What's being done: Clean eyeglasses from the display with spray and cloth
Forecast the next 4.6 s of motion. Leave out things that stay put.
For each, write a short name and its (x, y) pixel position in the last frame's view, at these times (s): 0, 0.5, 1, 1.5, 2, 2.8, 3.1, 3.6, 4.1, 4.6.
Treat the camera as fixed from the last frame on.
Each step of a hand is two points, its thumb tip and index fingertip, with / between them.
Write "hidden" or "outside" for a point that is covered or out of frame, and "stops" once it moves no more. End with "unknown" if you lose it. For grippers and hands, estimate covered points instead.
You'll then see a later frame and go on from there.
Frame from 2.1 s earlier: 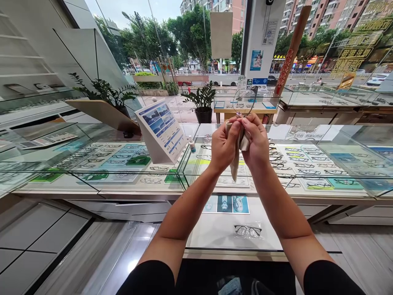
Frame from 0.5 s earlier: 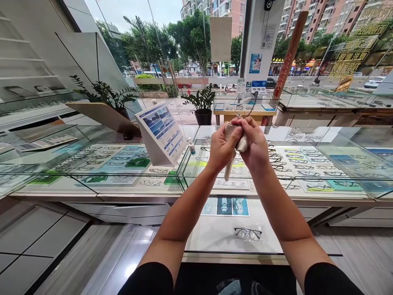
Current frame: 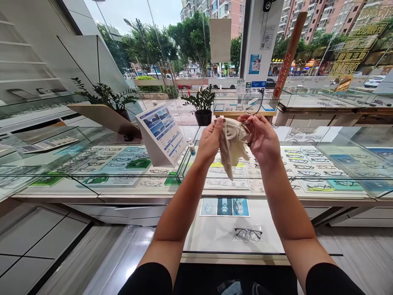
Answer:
thin-rimmed eyeglasses: (244, 125) (230, 132) (230, 131) (229, 135) (230, 131) (230, 131) (229, 134) (236, 125) (235, 124) (231, 130)
beige cleaning cloth: (232, 143) (221, 141) (223, 142) (222, 147) (222, 147) (222, 146) (221, 146) (208, 135) (207, 132) (211, 134)
left hand: (222, 116)/(230, 127) (216, 114)/(223, 126) (231, 131)/(228, 124) (222, 117)/(222, 130) (230, 132)/(227, 126) (232, 131)/(228, 124) (224, 118)/(222, 129) (195, 106)/(203, 115) (232, 140)/(221, 109) (236, 149)/(227, 115)
right hand: (249, 117)/(250, 122) (227, 137)/(229, 138) (230, 137)/(233, 137) (223, 143)/(224, 140) (227, 137)/(228, 136) (229, 136)/(230, 135) (223, 141)/(224, 137) (238, 128)/(242, 133) (238, 132)/(242, 137) (239, 136)/(243, 144)

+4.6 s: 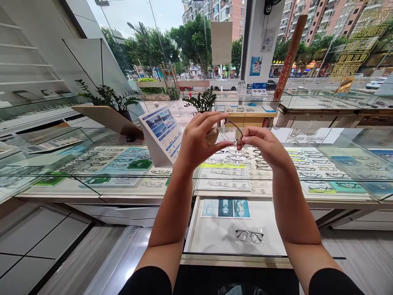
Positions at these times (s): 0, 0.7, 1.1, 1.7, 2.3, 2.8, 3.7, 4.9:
thin-rimmed eyeglasses: (232, 131) (232, 111) stops
beige cleaning cloth: (212, 135) (198, 128) (198, 129) (198, 128) (198, 128) (198, 128) (200, 127) (201, 127)
left hand: (237, 150)/(228, 116) (225, 123)/(204, 107) (224, 124)/(207, 106) (221, 123)/(205, 105) (221, 122)/(203, 103) (223, 123)/(204, 103) (223, 123)/(211, 109) (223, 121)/(208, 104)
right hand: (239, 137)/(243, 145) (242, 125)/(261, 97) (245, 124)/(261, 99) (246, 125)/(259, 100) (244, 124)/(252, 106) (244, 124)/(251, 108) (246, 123)/(259, 100) (244, 125)/(257, 102)

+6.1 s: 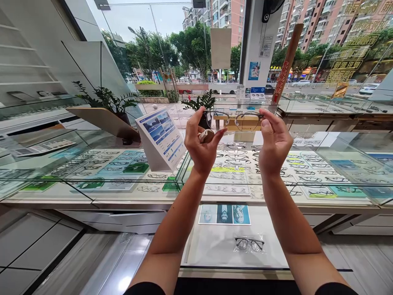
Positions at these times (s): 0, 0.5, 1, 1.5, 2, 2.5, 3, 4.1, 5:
thin-rimmed eyeglasses: (232, 118) (233, 119) (233, 121) (232, 125) (229, 132) (238, 122) (222, 134) hidden hidden
beige cleaning cloth: (207, 136) (207, 136) (209, 134) (214, 137) (210, 140) (216, 153) (207, 139) hidden hidden
right hand: (264, 123)/(260, 112) (264, 121)/(262, 118) (263, 121)/(261, 118) (241, 129)/(239, 131) (237, 138)/(235, 139) (240, 129)/(237, 129) (235, 133)/(234, 134) (238, 129)/(255, 143) (240, 128)/(257, 143)

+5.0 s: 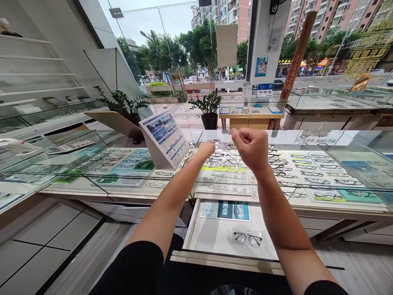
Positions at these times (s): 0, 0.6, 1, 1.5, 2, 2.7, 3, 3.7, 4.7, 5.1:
beige cleaning cloth: hidden (216, 136) (202, 151) (201, 153) (205, 139) (209, 140) (201, 145) (206, 158) (196, 174) (196, 174)
black-framed eyeglasses: hidden (225, 136) (220, 131) (225, 134) (225, 130) (229, 130) (220, 127) (228, 133) (251, 152) (255, 147)
left hand: (216, 154)/(212, 152) (221, 136)/(219, 139) (226, 130)/(215, 137) (230, 135)/(219, 142) (220, 135)/(219, 139) (227, 133)/(224, 139) (220, 125)/(217, 133) (229, 133)/(224, 139) (221, 172)/(224, 173) (228, 176)/(227, 175)
right hand: (233, 131)/(250, 146) (229, 134)/(248, 151) (228, 136)/(231, 142) (227, 138)/(230, 142) (249, 125)/(251, 125) (247, 135)/(250, 116) (245, 140)/(242, 126) (220, 147)/(222, 135) (247, 160)/(246, 153) (249, 157)/(249, 150)

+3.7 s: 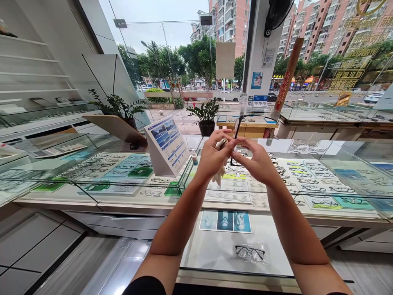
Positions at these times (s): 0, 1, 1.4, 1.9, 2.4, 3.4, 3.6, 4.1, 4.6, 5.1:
beige cleaning cloth: (219, 162) (201, 179) stops
black-framed eyeglasses: (236, 139) (255, 158) (259, 154) (257, 154) (258, 157) (237, 175) (238, 175) (247, 168) stops
small spray bottle: (195, 157) (195, 157) (195, 157) (195, 154) (201, 157) (227, 168) (227, 169) (233, 173) (208, 159) (194, 160)
left hand: (239, 140)/(233, 145) (223, 179)/(226, 180) (230, 183)/(228, 181) (200, 151)/(192, 149) unknown
right hand: (229, 152)/(229, 141) (251, 167)/(250, 159) (253, 163)/(252, 156) (253, 161)/(252, 155) (252, 161)/(250, 157) (234, 178)/(230, 185) (236, 176)/(231, 183) (244, 168)/(237, 173) stops

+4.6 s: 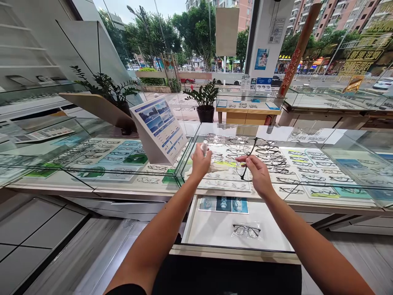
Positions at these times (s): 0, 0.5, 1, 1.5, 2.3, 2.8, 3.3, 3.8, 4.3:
beige cleaning cloth: (213, 167) (213, 167) (213, 167) (198, 169) (226, 166) (236, 174) (240, 180) (240, 177) (239, 177)
small spray bottle: (204, 148) (189, 148) stops
left hand: (210, 150)/(208, 149) (193, 153)/(191, 149) (197, 147)/(184, 138) (220, 171)/(221, 172) (230, 153)/(226, 160) (238, 160)/(240, 165) (244, 166)/(245, 169) (247, 171)/(246, 169) (247, 172)/(243, 174)

